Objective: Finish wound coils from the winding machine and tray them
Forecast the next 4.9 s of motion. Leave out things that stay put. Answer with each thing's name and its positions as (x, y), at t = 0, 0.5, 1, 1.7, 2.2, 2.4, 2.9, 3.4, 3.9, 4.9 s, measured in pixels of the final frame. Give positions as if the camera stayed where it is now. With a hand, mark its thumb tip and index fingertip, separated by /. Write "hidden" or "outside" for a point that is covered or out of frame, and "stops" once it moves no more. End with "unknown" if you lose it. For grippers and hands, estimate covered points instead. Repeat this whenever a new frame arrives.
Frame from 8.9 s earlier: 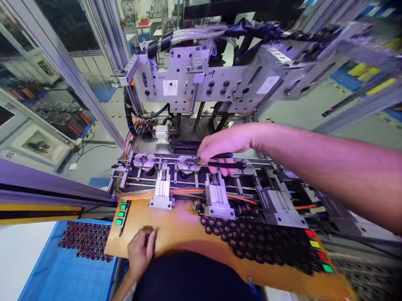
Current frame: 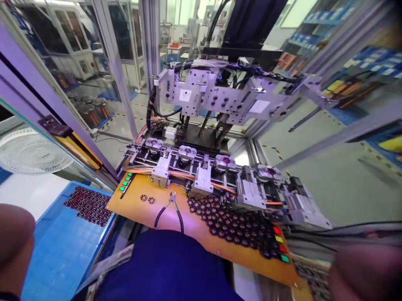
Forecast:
copper-wound stator coil: (225, 161) (225, 161) (225, 161) (231, 155) (213, 155) (137, 196) (146, 197) stops
copper-wound stator coil: (270, 173) (270, 173) (270, 173) (270, 164) (284, 169) (212, 213) (172, 204) (146, 199) stops
black unwound stator core: hidden hidden hidden hidden hidden hidden hidden hidden (167, 208) (154, 142)

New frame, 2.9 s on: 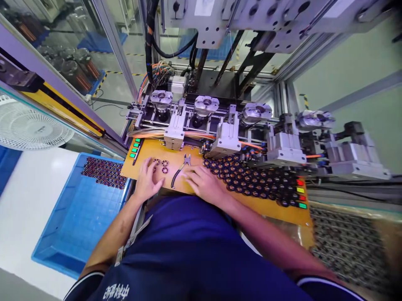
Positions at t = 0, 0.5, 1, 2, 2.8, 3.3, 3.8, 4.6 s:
copper-wound stator coil: (187, 167) (156, 164) stops
black unwound stator core: hidden hidden (187, 173) (159, 95) stops
black unwound stator core: hidden hidden hidden hidden hidden hidden (222, 166) (230, 124)
left hand: (163, 177)/(158, 163) (167, 172)/(159, 156) (187, 182)/(189, 166) (154, 164)/(149, 155) (155, 163)/(153, 157) (154, 162)/(153, 157) (161, 164)/(160, 157) (197, 172)/(199, 159)
right hand: (187, 179)/(183, 176) (211, 171)/(206, 170) (190, 182)/(186, 176) (160, 96)/(158, 100) (164, 98)/(159, 101) (202, 123)/(186, 106) (217, 173)/(215, 170) (216, 141)/(211, 142)

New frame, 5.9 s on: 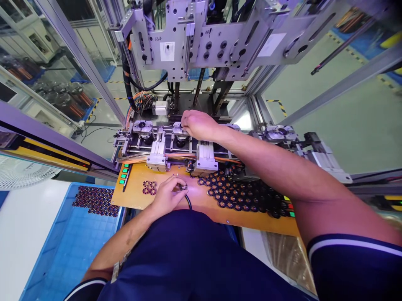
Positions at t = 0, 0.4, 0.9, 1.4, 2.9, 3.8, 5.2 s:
black unwound stator core: (182, 187) (174, 190) (170, 198) (175, 197) (230, 124) (231, 127) (234, 123)
black unwound stator core: hidden hidden hidden hidden hidden (210, 188) (203, 205)
left hand: (187, 191)/(185, 188) (177, 195)/(173, 186) (168, 200)/(165, 186) (172, 198)/(177, 192) (178, 195)/(176, 189) (208, 204)/(216, 195) (207, 213)/(195, 197)
right hand: (184, 128)/(183, 131) (197, 136)/(182, 133) (174, 207)/(163, 193) (178, 201)/(169, 196) (235, 127)/(228, 129) (240, 137)/(225, 131) (208, 209)/(198, 205)

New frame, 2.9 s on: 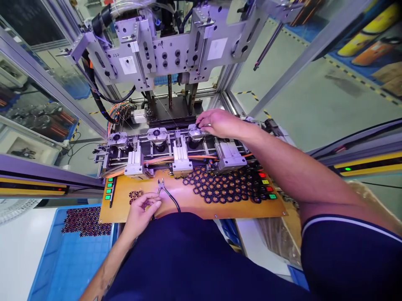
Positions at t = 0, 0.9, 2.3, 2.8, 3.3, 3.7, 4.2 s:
black unwound stator core: hidden (194, 189) (174, 210) (172, 203) (241, 122) (247, 115) (247, 115)
left hand: (160, 203)/(159, 197) (194, 204)/(200, 195) (177, 218)/(169, 204) (173, 210)/(175, 197) (155, 202)/(153, 191) (150, 201)/(147, 192) (151, 200)/(148, 192)
right hand: (202, 128)/(197, 131) (208, 137)/(195, 133) (178, 214)/(167, 213) (178, 210)/(166, 205) (240, 127)/(235, 129) (251, 117)/(244, 118) (251, 115)/(242, 117)

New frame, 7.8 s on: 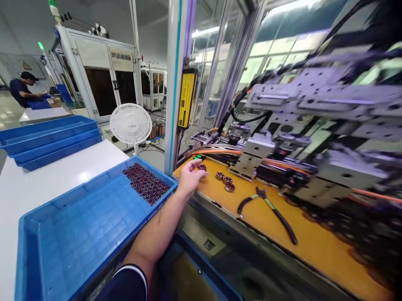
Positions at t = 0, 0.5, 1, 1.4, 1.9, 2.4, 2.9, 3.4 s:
copper-wound stator coil: (202, 168) (177, 181) outside outside outside outside outside outside
left hand: (207, 164)/(205, 158) (187, 175)/(186, 166) outside outside outside outside outside outside

